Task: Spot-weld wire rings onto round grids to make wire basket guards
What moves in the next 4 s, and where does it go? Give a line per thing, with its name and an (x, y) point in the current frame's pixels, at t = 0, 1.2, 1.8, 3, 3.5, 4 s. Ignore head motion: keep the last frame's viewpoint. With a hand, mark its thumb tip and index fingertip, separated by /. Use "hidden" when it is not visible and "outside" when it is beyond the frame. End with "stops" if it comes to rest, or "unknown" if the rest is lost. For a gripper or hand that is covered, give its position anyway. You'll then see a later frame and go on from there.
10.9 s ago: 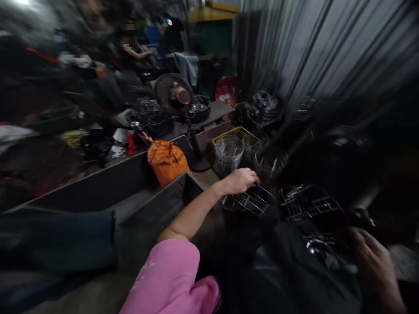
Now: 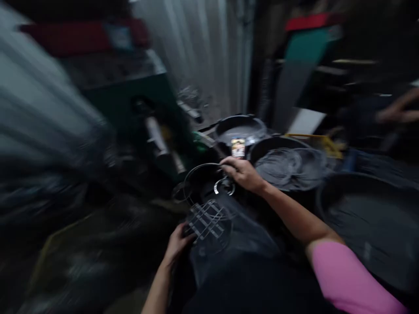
thin wire ring: (209, 185) (202, 224) stops
left hand: (195, 235)/(190, 225) (183, 235)/(182, 226) (186, 237)/(184, 228) (206, 251)/(182, 232) (179, 244)/(176, 234) (185, 235)/(183, 227)
right hand: (218, 168)/(215, 170) (215, 203)/(211, 202) (216, 205)/(212, 203) (219, 211)/(214, 205) (222, 211)/(216, 207) (217, 206)/(213, 203)

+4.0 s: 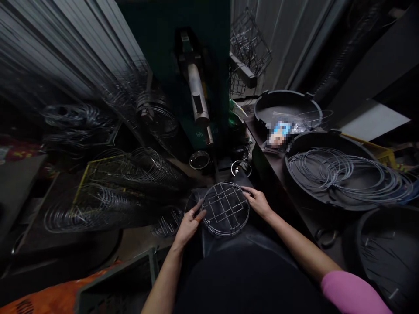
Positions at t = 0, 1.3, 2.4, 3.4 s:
thin wire ring: hidden (173, 203) (218, 200) (226, 207)
left hand: (206, 209)/(204, 199) (166, 198)/(165, 189) (192, 201)/(195, 187) (208, 206)/(206, 195)

